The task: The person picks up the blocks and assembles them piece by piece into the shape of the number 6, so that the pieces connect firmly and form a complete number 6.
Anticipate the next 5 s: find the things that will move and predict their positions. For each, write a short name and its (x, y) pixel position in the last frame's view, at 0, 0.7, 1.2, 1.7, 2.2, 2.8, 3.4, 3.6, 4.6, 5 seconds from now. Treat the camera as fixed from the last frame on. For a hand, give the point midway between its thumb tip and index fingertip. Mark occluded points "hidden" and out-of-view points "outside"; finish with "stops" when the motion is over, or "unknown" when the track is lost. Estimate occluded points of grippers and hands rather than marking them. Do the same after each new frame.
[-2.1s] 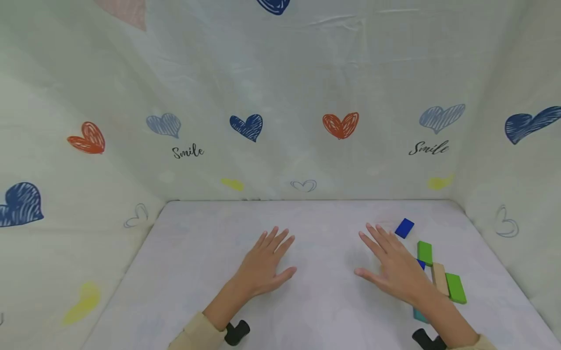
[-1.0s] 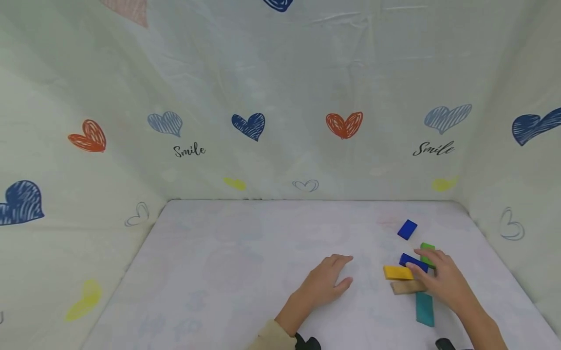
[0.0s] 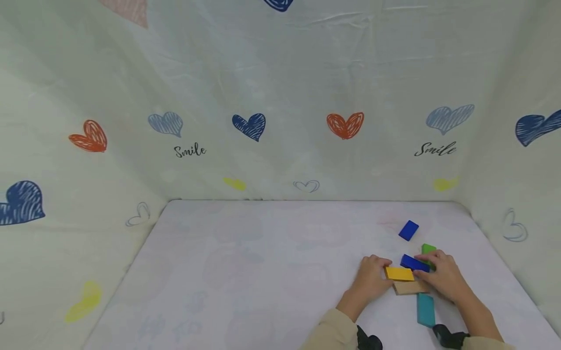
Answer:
yellow block: (400, 274) (398, 274) (393, 271) (364, 260) (331, 251) (299, 250) (285, 247) stops
dark blue block: (415, 263) (414, 264) (415, 262) (399, 252) (372, 243) (343, 241) (320, 234) (315, 233) (300, 228) (299, 229)
left hand: (393, 275) (392, 278) (385, 275) (358, 267) (326, 260) (293, 258) (279, 256) (279, 254) (279, 252) (277, 249)
right hand: (415, 268) (415, 269) (416, 266) (398, 256) (372, 248) (343, 246) (318, 232) (313, 231) (305, 229) (304, 229)

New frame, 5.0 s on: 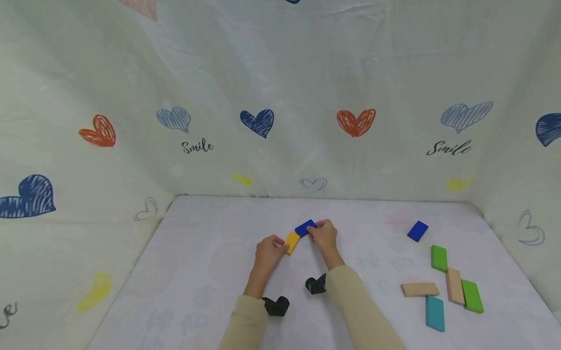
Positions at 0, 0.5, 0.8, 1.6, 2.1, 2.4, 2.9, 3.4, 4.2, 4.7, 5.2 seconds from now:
plain wooden block: (420, 289) (420, 289) (420, 289) (420, 289) (420, 289) (420, 289) (420, 289) (420, 289) (419, 288) (412, 281) (384, 280)
right hand: (310, 227) (309, 226) (309, 226) (310, 223) (333, 225) (363, 246) (411, 279) (419, 289) (418, 293) (411, 287) (383, 284)

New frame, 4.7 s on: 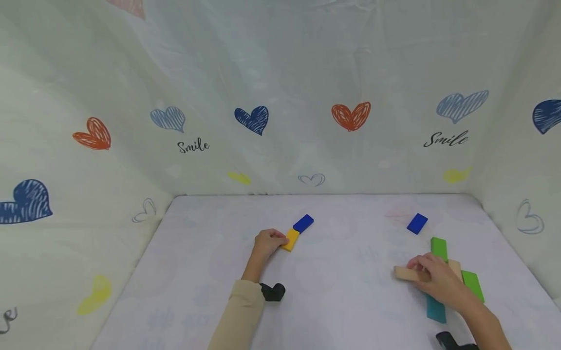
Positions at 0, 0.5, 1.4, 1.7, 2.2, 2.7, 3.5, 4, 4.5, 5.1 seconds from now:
plain wooden block: (410, 274) (383, 274) (334, 272) (323, 271) (305, 272) (295, 269) (289, 268) stops
right hand: (411, 280) (383, 278) (331, 275) (321, 273) (302, 273) (291, 270) (287, 265) stops

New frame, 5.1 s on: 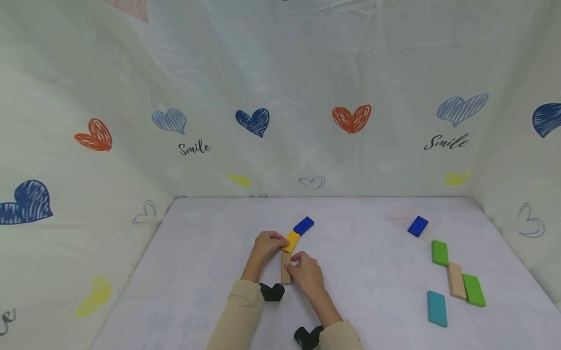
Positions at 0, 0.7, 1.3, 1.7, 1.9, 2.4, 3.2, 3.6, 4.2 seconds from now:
left hand: (283, 244) (279, 244) (277, 262) (277, 269) stops
right hand: (286, 266) (287, 265) (317, 265) (359, 271) (388, 279) (430, 301) (442, 315) (441, 317) (434, 313)

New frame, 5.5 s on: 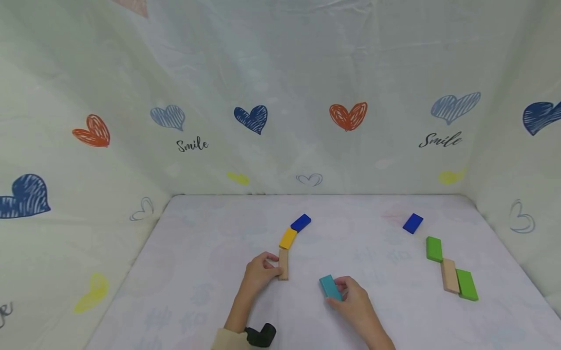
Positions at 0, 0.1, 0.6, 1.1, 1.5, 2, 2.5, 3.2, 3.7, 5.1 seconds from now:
teal block: (331, 290) (325, 289) (298, 292) (291, 294) stops
right hand: (330, 294) (324, 294) (296, 296) (288, 299) (287, 299) (288, 300) (288, 300) (289, 296) (307, 289) (462, 280)

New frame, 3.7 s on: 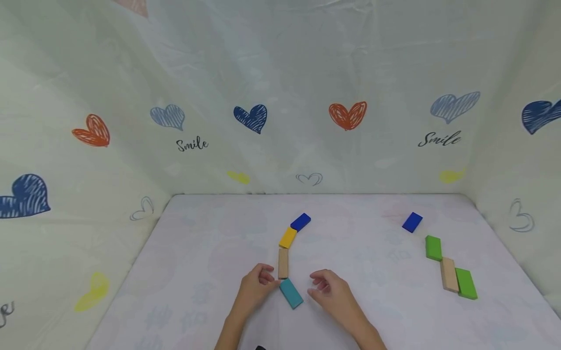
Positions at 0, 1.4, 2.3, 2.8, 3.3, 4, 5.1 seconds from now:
green block: (466, 283) (466, 283) hidden hidden (459, 286) (405, 293) (337, 301)
left hand: (274, 280) (281, 292) stops
right hand: (307, 288) (462, 278) unknown

